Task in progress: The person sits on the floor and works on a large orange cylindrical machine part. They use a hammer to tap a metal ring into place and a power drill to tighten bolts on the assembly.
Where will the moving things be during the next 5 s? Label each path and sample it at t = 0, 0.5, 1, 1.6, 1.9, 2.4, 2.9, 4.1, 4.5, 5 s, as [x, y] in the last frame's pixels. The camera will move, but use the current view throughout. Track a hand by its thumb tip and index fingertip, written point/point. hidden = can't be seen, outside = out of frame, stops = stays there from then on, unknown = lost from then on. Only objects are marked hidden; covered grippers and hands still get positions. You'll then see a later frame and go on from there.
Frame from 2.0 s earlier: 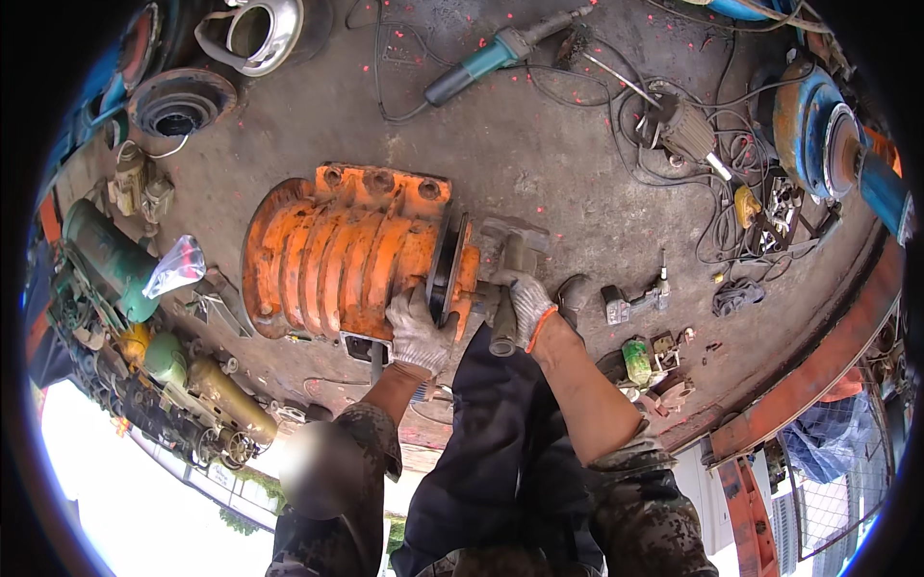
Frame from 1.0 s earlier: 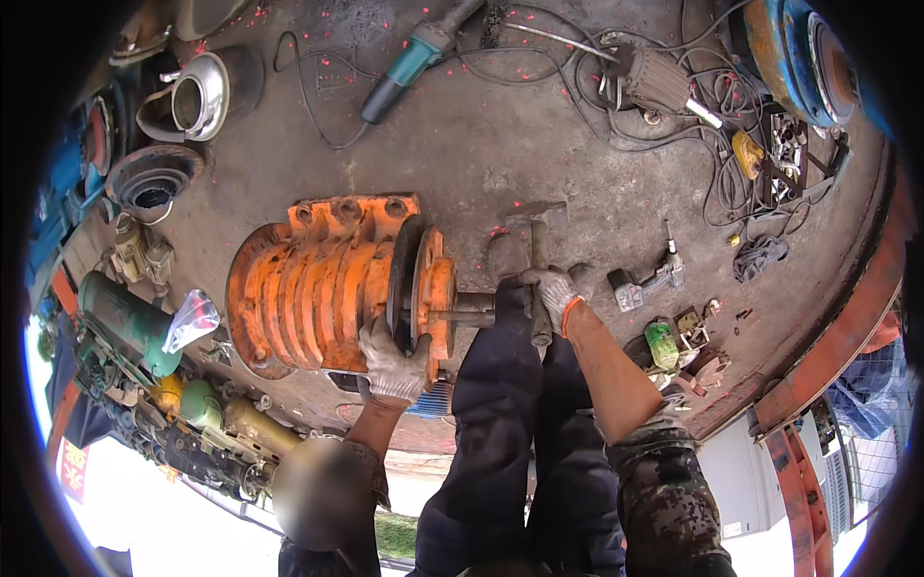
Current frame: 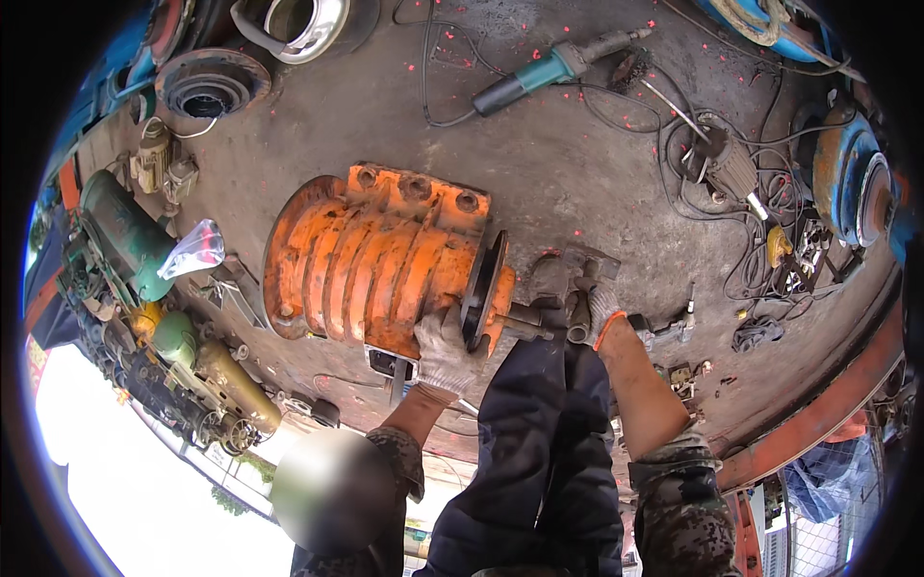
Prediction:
sledgehammer with metal handle: [583, 296] [571, 281] [573, 290] [587, 290] [537, 288] [542, 294] [617, 324] [592, 325] [590, 309] [590, 309]
cordless impact driver: [670, 329] [670, 329] [670, 329] [670, 329] [670, 329] [670, 329] [670, 329] [670, 329] [680, 320] [660, 391]
hex bit with chrome socket: [692, 299] [692, 299] [692, 299] [692, 299] [692, 299] [692, 299] [692, 299] [692, 299] [705, 284] [698, 337]
left hand: [481, 340]/[452, 300] [483, 340]/[455, 301] [482, 337]/[452, 300] [483, 337]/[452, 298] [482, 332]/[451, 295] [480, 327]/[447, 288] [469, 319]/[451, 295] [477, 315]/[451, 287] [485, 311]/[452, 274] [486, 313]/[457, 271]
right hand: [573, 276]/[572, 285] [569, 271]/[563, 271] [567, 272]/[566, 279] [577, 273]/[576, 278] [524, 275]/[525, 284] [531, 273]/[532, 287] [600, 304]/[599, 310] [580, 312]/[584, 298] [680, 305]/[675, 297] [663, 376]/[677, 358]

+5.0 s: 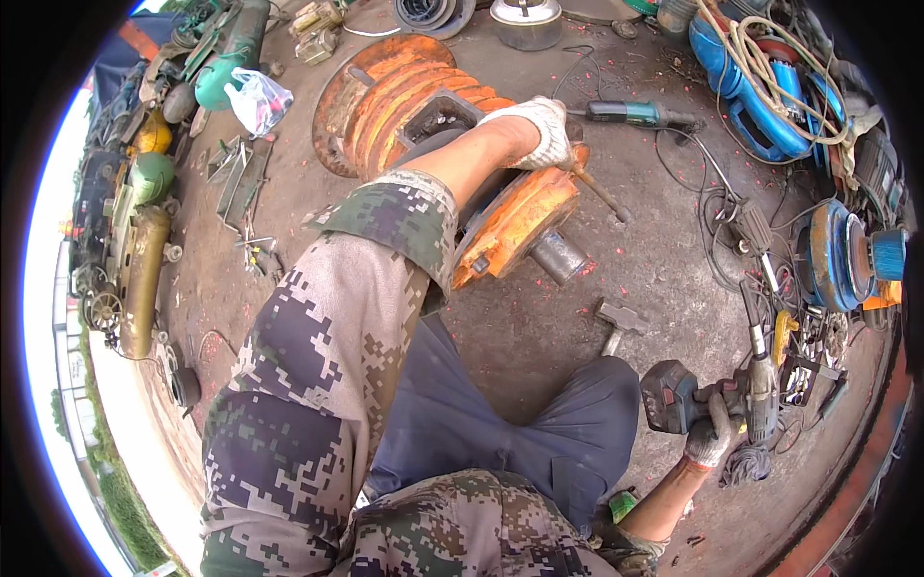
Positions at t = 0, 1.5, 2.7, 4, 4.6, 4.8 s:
cordless impact driver: [718, 397] [541, 356] [557, 350] [702, 385] [647, 426] [650, 423]
hex bit with chrome socket: [752, 320] [507, 286] [532, 289] [758, 302] [668, 375] [667, 372]
left hand: [565, 168]/[550, 133] [569, 156]/[551, 121] [473, 267]/[444, 223] [457, 249]/[416, 215] [447, 231]/[399, 198] [435, 224]/[383, 197]
right hand: [709, 399]/[722, 378] [521, 359]/[530, 337] [541, 353]/[553, 333] [719, 369]/[719, 353] [634, 404]/[633, 406] [604, 412]/[618, 417]

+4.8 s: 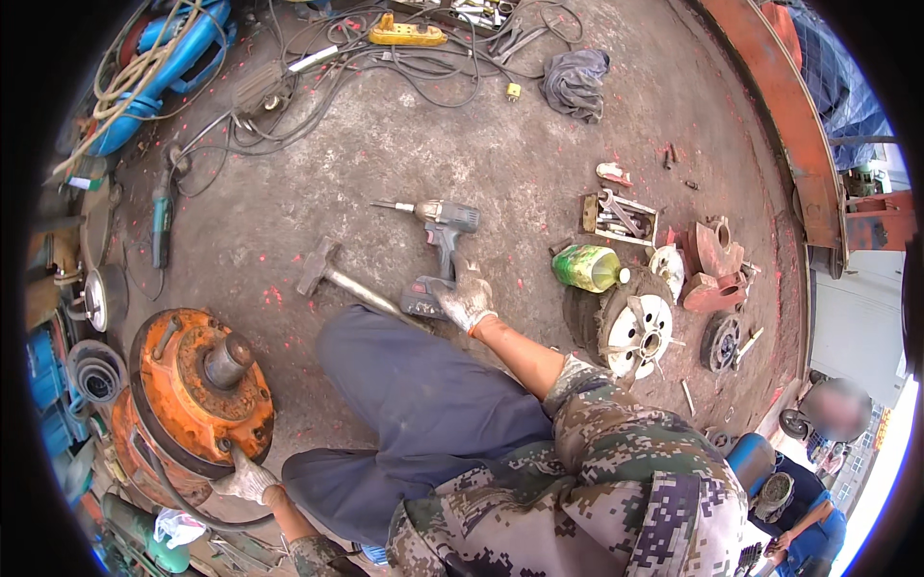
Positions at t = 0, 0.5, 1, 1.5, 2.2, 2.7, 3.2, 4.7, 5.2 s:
dark socket-head bolt: hidden hidden hidden hidden [291, 516] [234, 533] [214, 354] [200, 312] [226, 287]
left hand: [228, 438]/[213, 469] [238, 426]/[219, 451] [247, 420]/[217, 429] [293, 522]/[295, 521] [295, 520]/[299, 522] [246, 540]/[241, 551] [170, 430]/[152, 422] [158, 426]/[146, 414] [159, 425]/[147, 414]
right hand: [439, 281]/[456, 259] [443, 249]/[440, 237] [168, 449]/[157, 437] [171, 459]/[158, 450] [193, 475]/[170, 479] [192, 507]/[163, 492] [214, 354]/[214, 335] [204, 313]/[210, 306] [227, 292]/[235, 285]

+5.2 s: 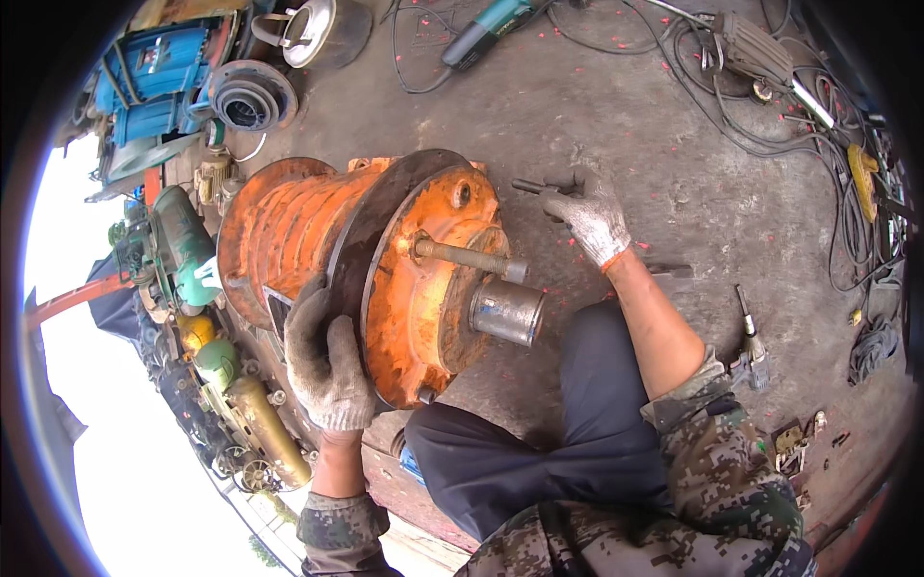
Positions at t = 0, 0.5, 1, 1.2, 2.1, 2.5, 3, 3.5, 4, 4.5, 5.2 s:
cordless impact driver: [751, 361] [751, 361] [751, 361] [751, 361] [751, 361] [751, 361] [731, 371] [733, 374] [709, 324] [608, 288] [608, 281]
dark socket-head bolt: [537, 188] [519, 219] [500, 217] [497, 217] [502, 214] [503, 215] hidden hidden hidden [500, 215] [500, 215]
hex bit with chrome socket: [745, 309] [745, 309] [745, 309] [745, 309] [745, 309] [745, 309] [742, 302] [748, 297] [666, 223] [542, 223] [539, 221]
left hand: [337, 325]/[322, 295] [338, 329]/[322, 298] [342, 331]/[327, 299] [341, 332]/[326, 299] [343, 329]/[330, 297] [346, 320]/[333, 292] [352, 312]/[324, 275] [360, 306]/[334, 271] [363, 313]/[331, 284] [366, 332]/[330, 298] [364, 342]/[328, 302]
right hand: [539, 201]/[546, 192] [525, 230]/[526, 219] [501, 220]/[515, 214] [500, 213]/[511, 213] [506, 203]/[506, 218] [516, 196]/[505, 221] [736, 357]/[742, 362] [736, 353]/[739, 347] [707, 321]/[699, 300] [591, 280]/[590, 274] [591, 281]/[586, 270]

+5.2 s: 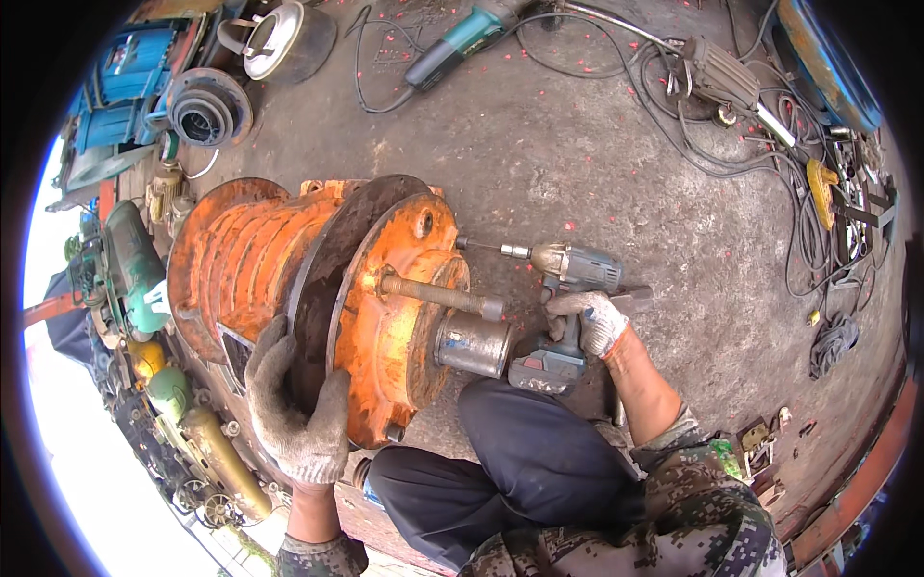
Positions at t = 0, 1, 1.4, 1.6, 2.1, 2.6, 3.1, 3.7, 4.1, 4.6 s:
cordless impact driver: [570, 306] [565, 309] [564, 309] [563, 313] [568, 314] [563, 311] [564, 316] [570, 307] [571, 306] [634, 299]
left hand: [327, 382]/[288, 342] [329, 383]/[289, 345] [328, 377]/[289, 340] [324, 374]/[286, 339] [321, 361]/[289, 327] [327, 361]/[290, 328] [320, 353]/[282, 320] stops
right hand: [552, 307]/[547, 295] [547, 306]/[545, 294] [544, 304]/[542, 299] [541, 304]/[538, 299] [542, 304]/[539, 294] [548, 300]/[545, 292] [545, 296]/[543, 291] [548, 287]/[548, 282] [547, 291]/[546, 282] [620, 274]/[613, 265]

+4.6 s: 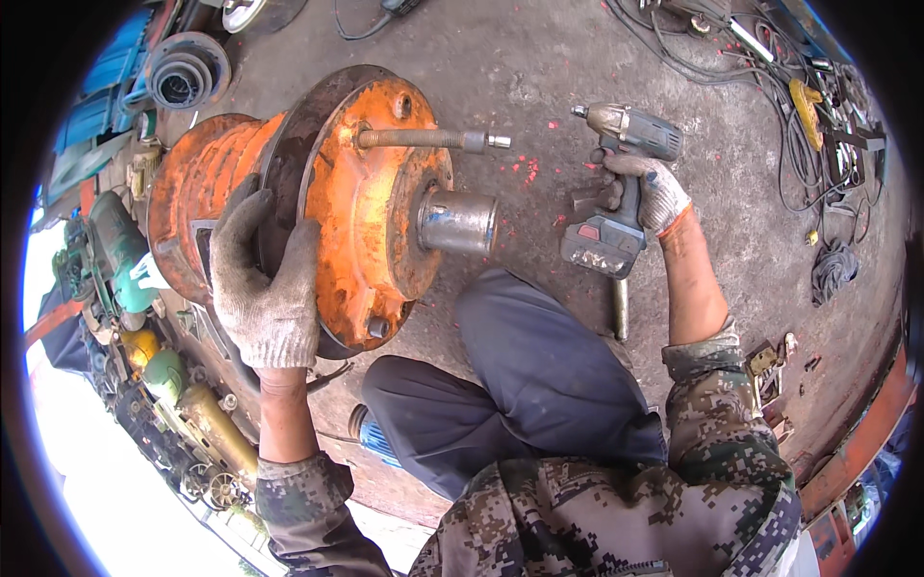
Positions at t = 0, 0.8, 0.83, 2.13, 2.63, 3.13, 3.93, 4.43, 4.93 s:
sledgehammer with metal handle: [619, 267] [619, 267] [619, 267] [629, 259] [535, 357] [469, 312] [510, 348] [545, 392] [503, 396]
cordless impact driver: [625, 180] [733, 200] stops
hex bit with chrome socket: [495, 141] [501, 135] [500, 136] [662, 151] stops
left hand: [298, 229]/[261, 200] [306, 217]/[272, 190] [305, 214]/[272, 188] [335, 191]/[284, 136] [331, 201]/[288, 151] [325, 186]/[278, 132] [317, 193]/[270, 139] [332, 190]/[285, 138] [336, 198]/[289, 141]
right hand: [609, 162]/[600, 157] [508, 146]/[514, 129] [484, 145]/[488, 132] [607, 238]/[609, 251] [503, 344]/[508, 336] [434, 314]/[431, 323] [469, 345]/[467, 342] [510, 388]/[517, 375] [459, 409]/[475, 387]

